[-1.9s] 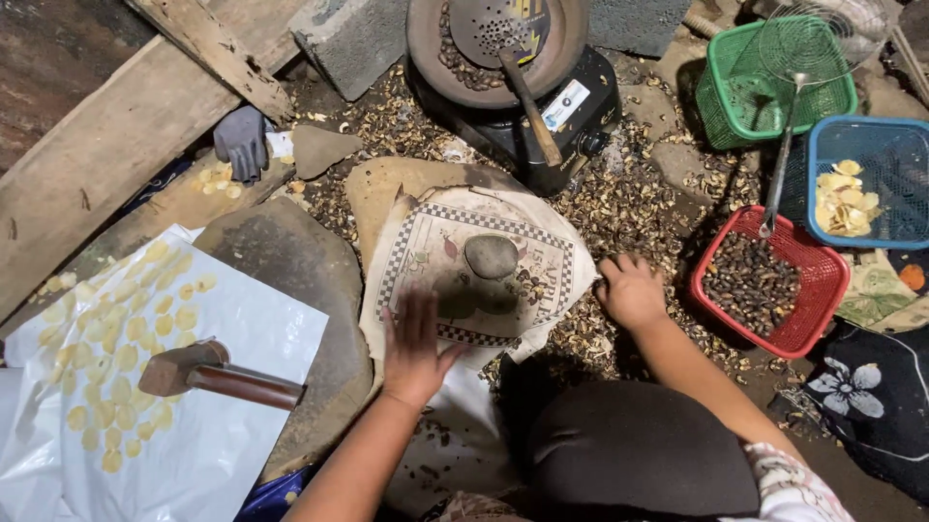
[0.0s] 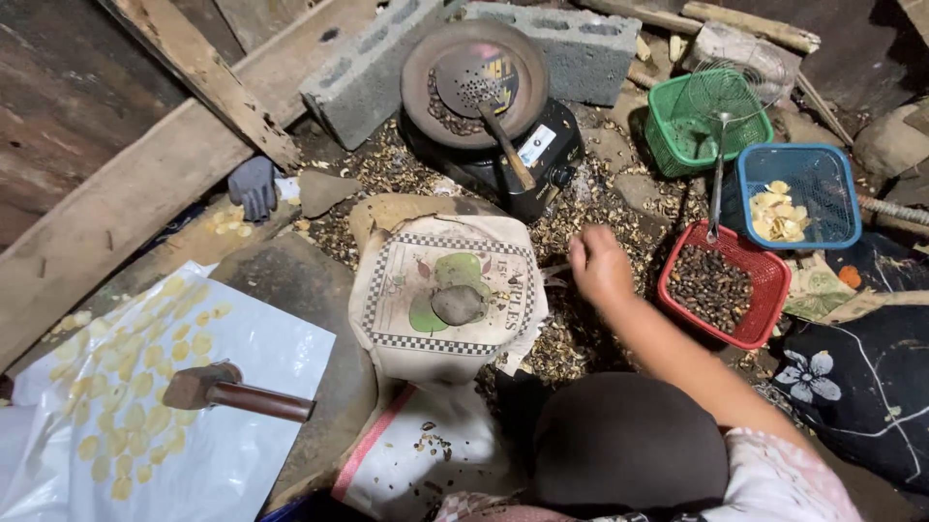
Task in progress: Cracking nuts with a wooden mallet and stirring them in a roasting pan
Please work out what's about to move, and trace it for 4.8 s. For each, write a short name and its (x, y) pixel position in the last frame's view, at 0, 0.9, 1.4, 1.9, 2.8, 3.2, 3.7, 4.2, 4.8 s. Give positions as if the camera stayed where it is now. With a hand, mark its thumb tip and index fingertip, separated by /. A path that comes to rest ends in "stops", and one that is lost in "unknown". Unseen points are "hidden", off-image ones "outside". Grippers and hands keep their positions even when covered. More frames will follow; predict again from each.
perforated metal ladle with wooden handle: (485, 109) (531, 49) (510, 66) (515, 93) (497, 103) (483, 106) (485, 115) (479, 112) (442, 177)
right hand: (572, 239)/(577, 242) (561, 138)/(563, 107) (560, 152)/(555, 115) (546, 156)/(546, 142) (559, 143)/(554, 134) (544, 153)/(539, 142) (545, 160)/(546, 150) (540, 159)/(549, 157) (553, 212)/(546, 193)

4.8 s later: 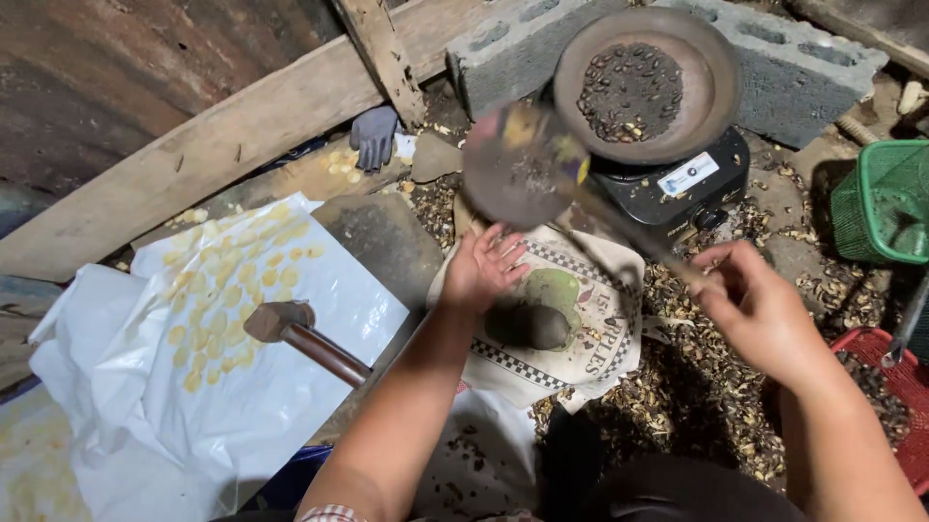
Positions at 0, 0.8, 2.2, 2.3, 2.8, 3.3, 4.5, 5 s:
perforated metal ladle with wooden handle: (572, 191) (648, 111) stops
round grey pounding stone: (540, 326) (533, 324) (520, 287) (501, 285) (507, 280) (527, 277) (548, 314) (548, 314)
left hand: (471, 229)/(503, 230) (507, 304)/(502, 298) (490, 306)/(479, 292) (482, 322)/(468, 305) (491, 326)/(487, 321) (482, 329)/(488, 324) (494, 292)/(489, 288) (496, 304)/(497, 298)
right hand: (702, 282)/(700, 255) (533, 347)/(528, 313) (517, 304)/(517, 274) (500, 304)/(497, 271) (506, 296)/(505, 270) (527, 291)/(528, 262) (495, 312)/(494, 299) (550, 242)/(538, 245)

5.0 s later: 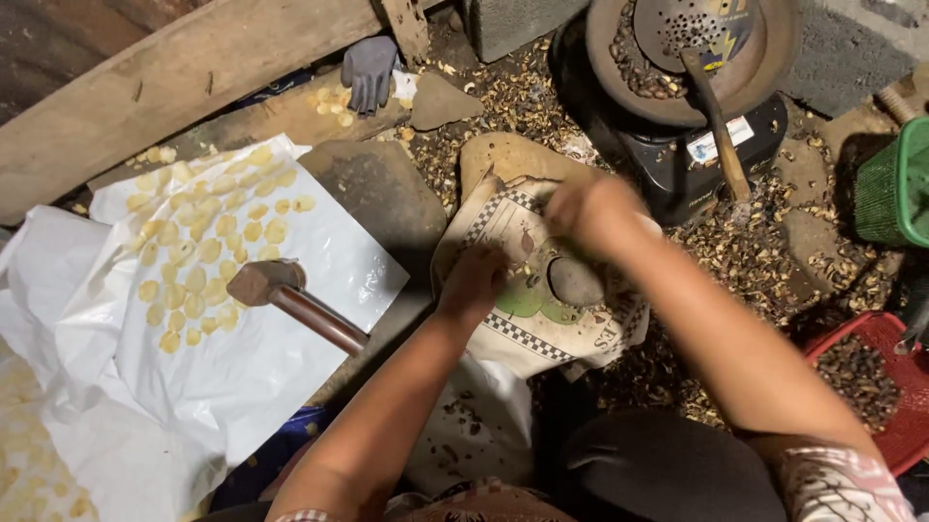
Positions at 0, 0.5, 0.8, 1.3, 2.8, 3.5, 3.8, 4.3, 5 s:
brown square-headed mallet: (292, 300) (292, 300) (292, 300) (292, 300) (312, 200) (325, 223) (303, 233) (287, 224) (301, 242)
left hand: (507, 271)/(509, 265) (499, 277)/(502, 266) (486, 283)/(497, 269) (108, 273)/(114, 265) (236, 271)/(229, 260) (266, 253)/(261, 234) (277, 251)/(271, 236) (279, 322)/(249, 281) (284, 321)/(250, 280)
right hand: (575, 209)/(560, 211) (531, 280)/(526, 263) (518, 276)/(512, 265) (297, 337)/(298, 299) (294, 225)/(332, 215) (305, 242)/(346, 227) (276, 239)/(294, 244) (271, 243)/(312, 234) (287, 257)/(324, 243)

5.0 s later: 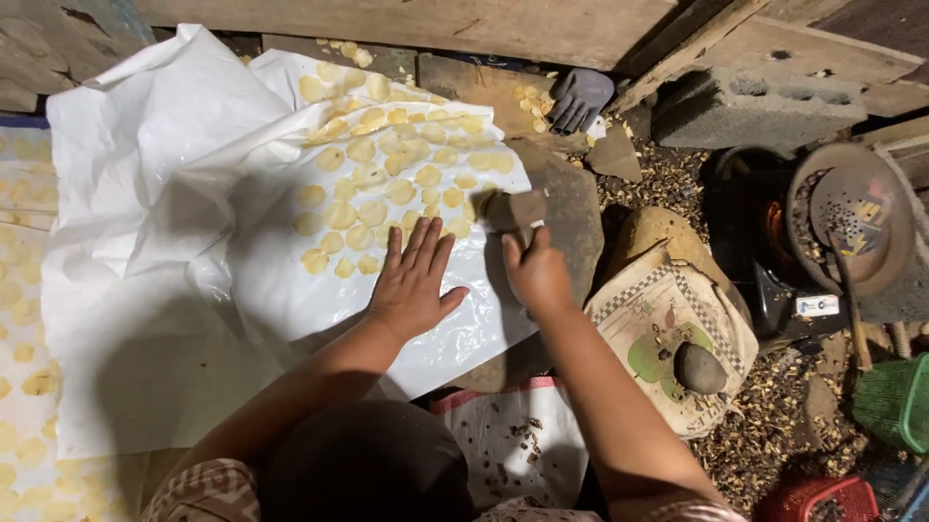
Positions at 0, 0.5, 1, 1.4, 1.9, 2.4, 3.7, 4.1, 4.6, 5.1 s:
perforated metal ladle with wooden handle: (833, 241) (833, 241) (833, 241) (833, 241) (830, 245) outside (837, 259) (911, 260) (925, 271) (918, 260)
brown square-headed mallet: (524, 229) (523, 221) (522, 261) (522, 320) stops
left hand: (467, 293)/(450, 238) (468, 294)/(451, 237) (472, 288)/(453, 233) (446, 300)/(452, 250) unknown
right hand: (512, 238)/(538, 240) (511, 226)/(532, 229) (513, 272)/(532, 272) (565, 339)/(588, 314) (823, 315)/(833, 325) (916, 357)/outside (853, 332)/(847, 318) (892, 362)/(914, 339) (902, 358)/(922, 338) (898, 354)/(914, 329)

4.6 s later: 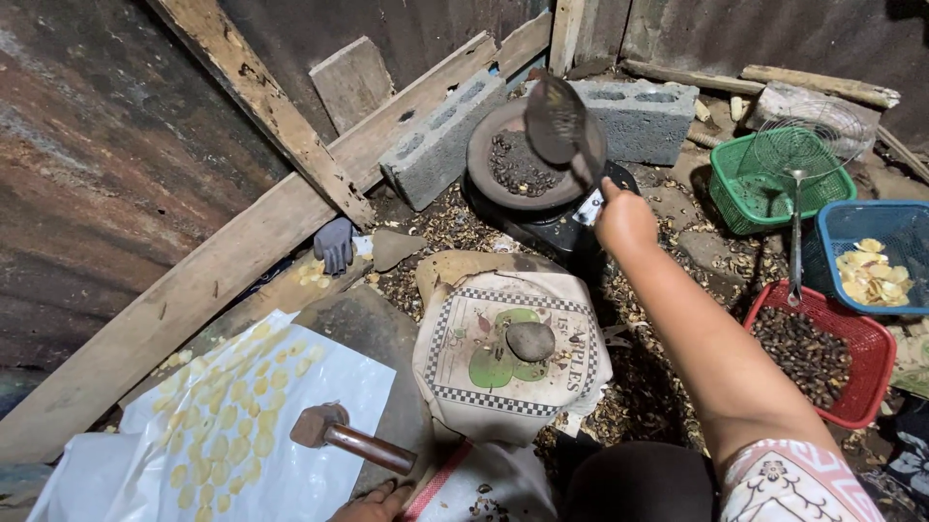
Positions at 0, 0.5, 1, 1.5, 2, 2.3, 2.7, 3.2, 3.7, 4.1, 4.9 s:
perforated metal ladle with wooden handle: (573, 142) (562, 141) (561, 162) (563, 167) (554, 164) (548, 175) (535, 179) (549, 174) (554, 178) (511, 204) (534, 173)
left hand: (398, 517)/(409, 486) (395, 514)/(406, 484) (394, 514)/(406, 487) (391, 513)/(403, 486) (389, 512)/(402, 487) (389, 512)/(402, 486) (387, 513)/(403, 483) outside/(404, 487) (421, 510)/(421, 480) (415, 289)/(428, 283) (427, 341)/(431, 339)
right hand: (606, 210)/(607, 184) (601, 211)/(597, 184) (591, 213)/(590, 201) (603, 216)/(597, 209) (598, 216)/(608, 211) (593, 219)/(598, 217) (588, 225)/(592, 223) (596, 225)/(605, 218) (606, 227)/(615, 221) (595, 264)/(601, 249) (493, 338)/(496, 330)

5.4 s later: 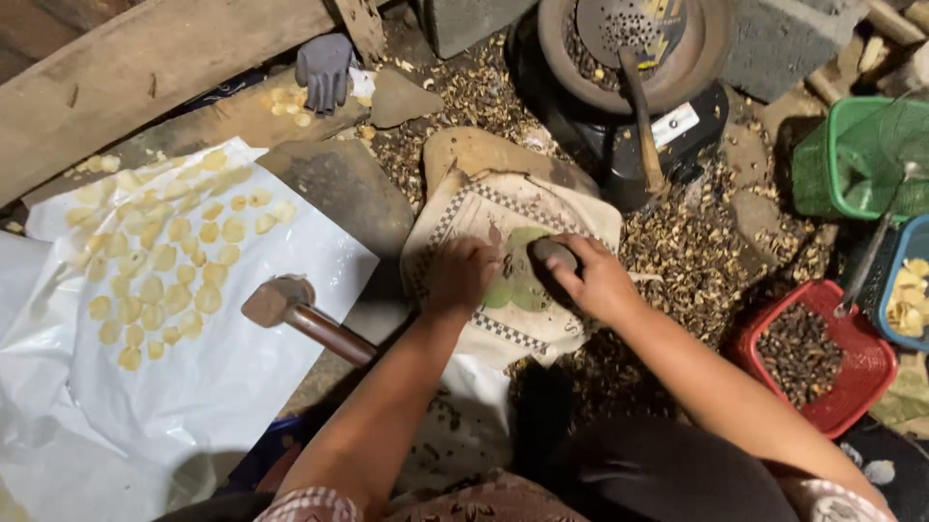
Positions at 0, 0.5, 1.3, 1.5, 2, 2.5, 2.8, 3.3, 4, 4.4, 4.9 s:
round grey pounding stone: (553, 255) (494, 260) (495, 254) (504, 244) (501, 253) (499, 243) (493, 243) (486, 250) (491, 253) (473, 256) (486, 237)
left hand: (495, 272)/(493, 259) (478, 262)/(475, 254) (479, 266)/(473, 248) (471, 265)/(471, 253) (482, 260)/(476, 253) (474, 270)/(472, 252) (476, 264)/(475, 254) (478, 263)/(473, 248) (480, 259)/(474, 251) (481, 286)/(458, 247) (493, 287)/(464, 246)
right hand: (552, 276)/(553, 243) (496, 274)/(496, 242) (500, 269)/(497, 235) (507, 257)/(511, 229) (507, 273)/(504, 241) (501, 262)/(503, 231) (497, 260)/(498, 235) (493, 269)/(493, 237) (498, 273)/(495, 244) (481, 270)/(480, 244) (491, 259)/(495, 235)

